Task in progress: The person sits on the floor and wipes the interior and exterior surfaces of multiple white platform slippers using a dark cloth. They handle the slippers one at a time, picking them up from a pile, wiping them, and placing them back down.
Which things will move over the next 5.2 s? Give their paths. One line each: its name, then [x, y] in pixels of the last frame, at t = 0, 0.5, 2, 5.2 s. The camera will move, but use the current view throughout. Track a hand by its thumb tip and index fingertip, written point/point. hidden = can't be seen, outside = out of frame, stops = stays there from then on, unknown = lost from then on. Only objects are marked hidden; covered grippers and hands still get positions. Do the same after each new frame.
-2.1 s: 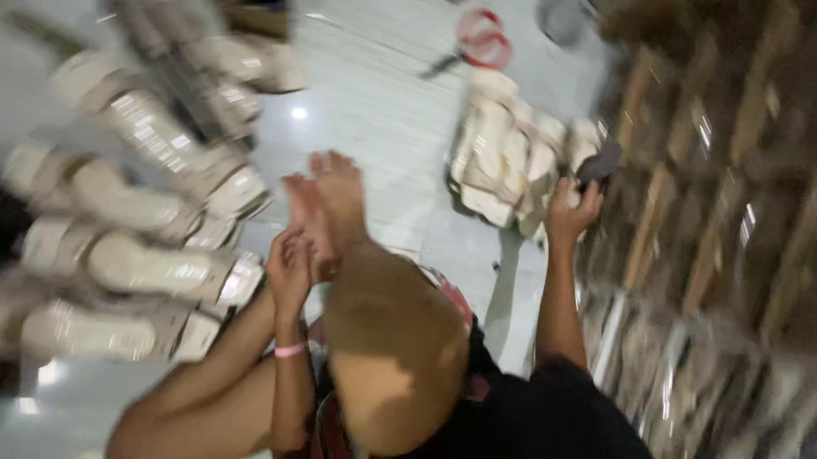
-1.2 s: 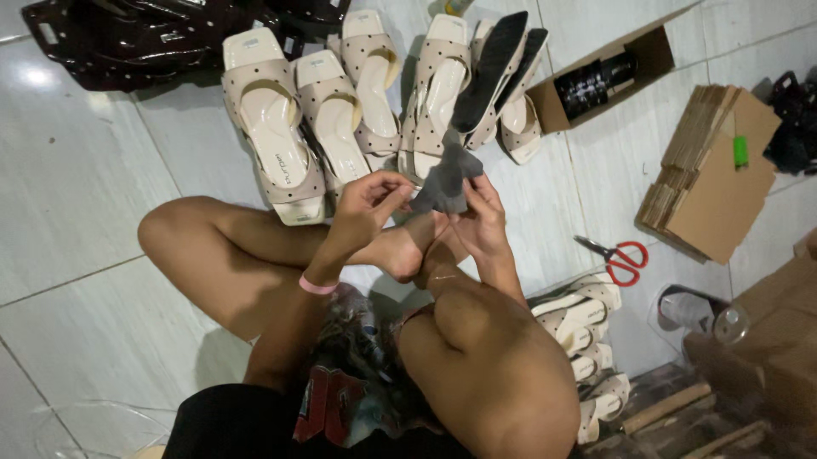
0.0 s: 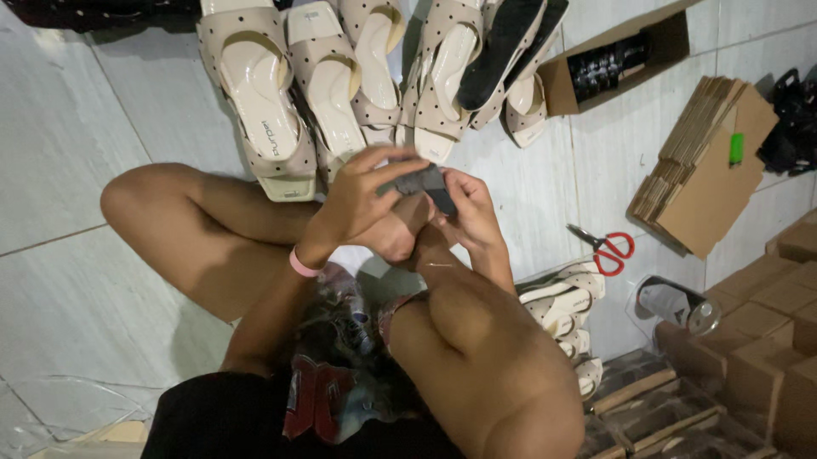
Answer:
white polka-dot slipper: [253, 83] [253, 83] [253, 83] [213, 65]
left hand: [407, 192]/[418, 161] [415, 153]/[418, 144] [429, 159]/[426, 136] [251, 103]/[171, 55]
right hand: [456, 175]/[435, 175] [421, 194]/[429, 163] [463, 163]/[440, 154] [615, 36]/[654, 24]

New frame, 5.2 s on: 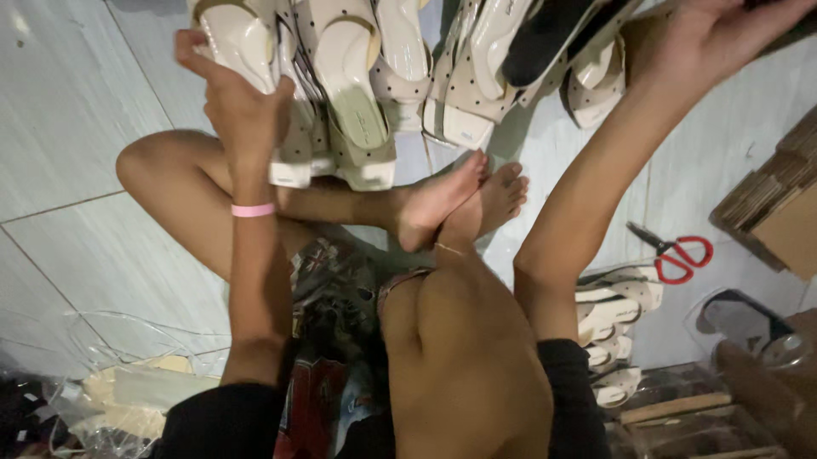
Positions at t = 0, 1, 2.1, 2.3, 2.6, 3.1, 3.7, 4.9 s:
dark cloth: hidden [709, 276] [655, 353] [615, 345] [589, 325] [598, 313] [605, 309] [615, 281]
white polka-dot slipper: [243, 38] [455, 275] [708, 303] [731, 322] [713, 312] [743, 326] [748, 325] [654, 265]
white polka-dot slipper: hidden hidden [461, 267] [461, 267] [461, 267] [461, 267] [461, 267] [443, 270]
left hand: [285, 83]/[195, 34] [439, 283]/[402, 220] [594, 279]/[602, 252] [593, 278]/[603, 244] [578, 266]/[590, 232] [584, 280]/[603, 232] [582, 283]/[594, 230] [538, 269]/[539, 219]
right hand: outside [715, 263]/[759, 256] [637, 368]/[638, 343] [601, 337]/[609, 329] [581, 337]/[589, 321] [587, 336]/[592, 314] [599, 335]/[623, 298] [607, 280]/[609, 267]

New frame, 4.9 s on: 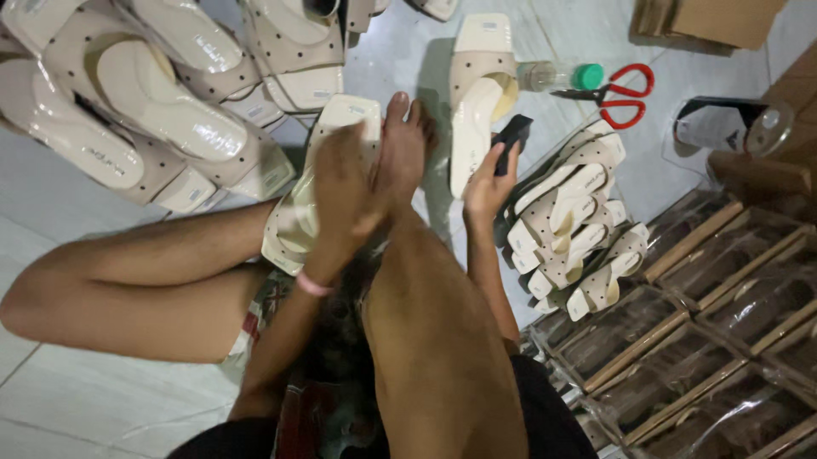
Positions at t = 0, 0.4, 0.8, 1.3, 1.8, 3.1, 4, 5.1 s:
dark cloth: [511, 140] [490, 126] [496, 153] [595, 120] [467, 175] [453, 160] [431, 200] hidden
white polka-dot slipper: [480, 102] [458, 80] stops
white polka-dot slipper: [294, 223] [310, 224] [382, 164] [439, 201] [297, 109] [421, 118] [404, 115] [485, 168]
white polka-dot slipper: [347, 121] [347, 121] [347, 121] [347, 121] [347, 121] [347, 121] [347, 121] [348, 153]
left hand: [396, 170]/[360, 121] [329, 234]/[286, 217] [377, 181]/[359, 107] [428, 194]/[445, 143] [256, 124]/[387, 65] [376, 109]/[423, 97] [373, 96]/[450, 113] [366, 187]/[316, 129]
right hand: [498, 143]/[501, 130] [479, 133]/[488, 115] [479, 172]/[478, 148] [581, 140]/[573, 115] [465, 181]/[466, 164] [452, 188]/[436, 158] [442, 225]/[424, 199] [508, 218]/[503, 206]

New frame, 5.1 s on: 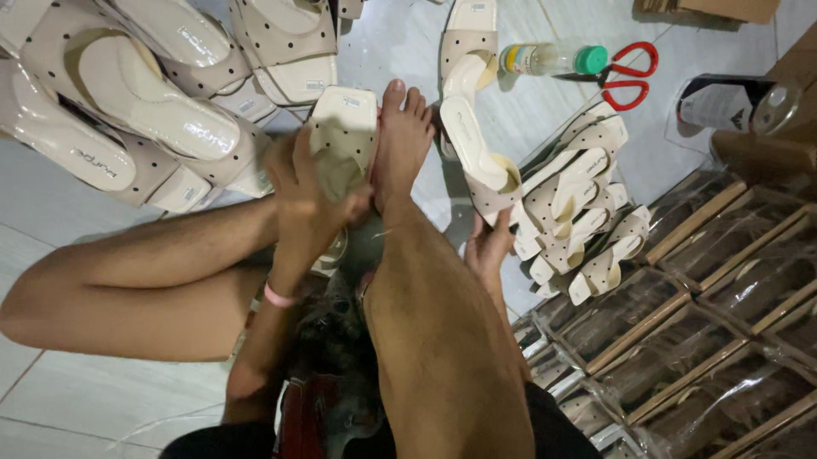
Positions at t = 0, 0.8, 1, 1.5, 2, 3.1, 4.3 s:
dark cloth: hidden [510, 189] [498, 177] [400, 171] [413, 113] [496, 142] [482, 151]
white polka-dot slipper: [480, 159] [452, 99] stops
white polka-dot slipper: [340, 150] [324, 132] [356, 109] [364, 113] [374, 104] [356, 115] [498, 141]
white polka-dot slipper: [291, 220] [291, 220] [291, 220] [291, 220] [291, 220] [291, 220] [278, 144]
left hand: [361, 184]/[306, 127] [362, 167]/[316, 109] [372, 145]/[322, 83] [316, 136]/[325, 86] [340, 130]/[329, 83] [305, 128]/[367, 112] [278, 184]/[232, 123]
right hand: [505, 207]/[499, 196] [489, 166]/[508, 155] [496, 187]/[502, 168] [416, 199]/[401, 179] [423, 176]/[403, 127] [479, 149]/[481, 128] [482, 166]/[478, 134]

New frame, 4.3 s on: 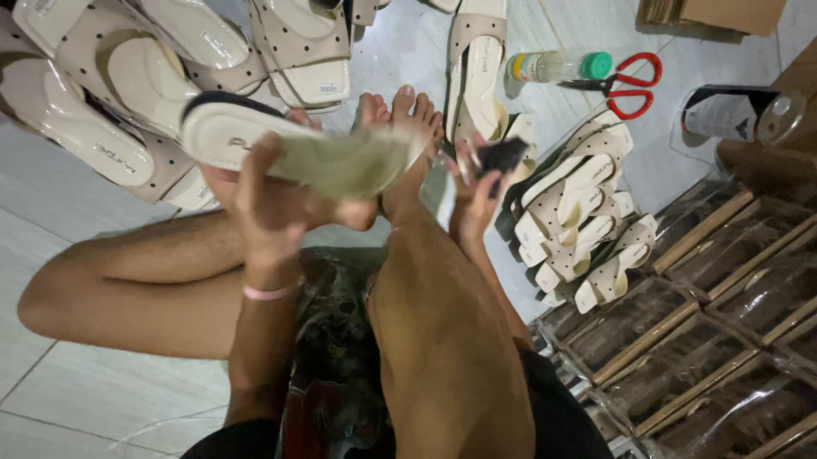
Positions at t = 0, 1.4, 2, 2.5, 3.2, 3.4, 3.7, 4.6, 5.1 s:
dark cloth: [499, 158] [421, 146] [428, 142] [424, 134] [410, 171] [410, 153] [418, 113] [521, 305] [506, 280]
white polka-dot slipper: [304, 148] [378, 101] [383, 103] [380, 103] [381, 97] [388, 97] [400, 94] [503, 240] [505, 205]
left hand: [303, 187]/[261, 128] [418, 203]/[390, 140] [421, 204]/[408, 138] [420, 206]/[405, 146] [423, 207]/[396, 135] [422, 207]/[401, 140] [424, 208]/[394, 125] [462, 166]/[472, 135] [364, 202]/[360, 192]
right hand: [499, 173]/[496, 141] [409, 184]/[397, 152] [416, 176]/[400, 134] [414, 173]/[394, 133] [427, 209]/[398, 178] [417, 192]/[396, 158] [394, 149]/[388, 115] [453, 158]/[465, 143] [408, 127]/[413, 110]

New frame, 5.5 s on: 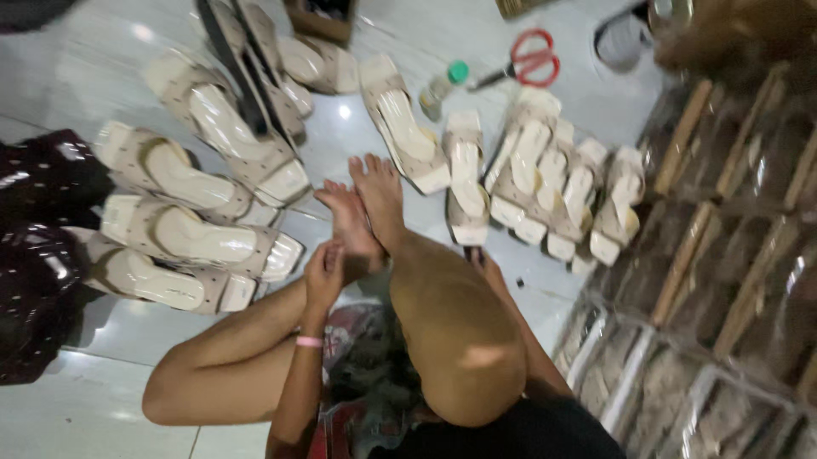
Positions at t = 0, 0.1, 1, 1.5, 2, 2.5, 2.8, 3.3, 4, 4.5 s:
dark cloth: [474, 256] [475, 243] [493, 63] [485, 58] [491, 63] [530, 77] [507, 78] [498, 11] [485, 60] [350, 187]
small clear bottle with green cap: [443, 87] [443, 87] [467, 61] [449, 62] [451, 66] [474, 64] [511, 39] [455, 26] [415, 14] [415, 14]
white polka-dot slipper: hidden hidden outside [266, 197] [280, 188] [298, 194] [338, 251] [320, 305] [250, 195] [318, 153]
white polka-dot slipper: hidden hidden hidden [216, 161] [240, 187] [251, 202] stops
white polka-dot slipper: hidden hidden hidden hidden hidden hidden [328, 299] [276, 385] [283, 355] [283, 355]
left hand: [341, 249]/[338, 241] [335, 239]/[331, 233] [272, 23]/outside [306, 229]/[227, 206] [321, 225]/[257, 218] [333, 257]/[285, 246] [344, 307]/[317, 283] [321, 332]/[285, 301] [285, 226]/[249, 215] [280, 215]/[302, 173]
right hand: [366, 188]/[371, 173] [410, 198]/[411, 188] [465, 61]/[500, 41] [459, 60]/[494, 46] [466, 59]/[504, 48] [477, 60]/[507, 45] [493, 54]/[519, 37] [477, 14]/outside [475, 72]/[467, 76] [385, 204]/[336, 187]

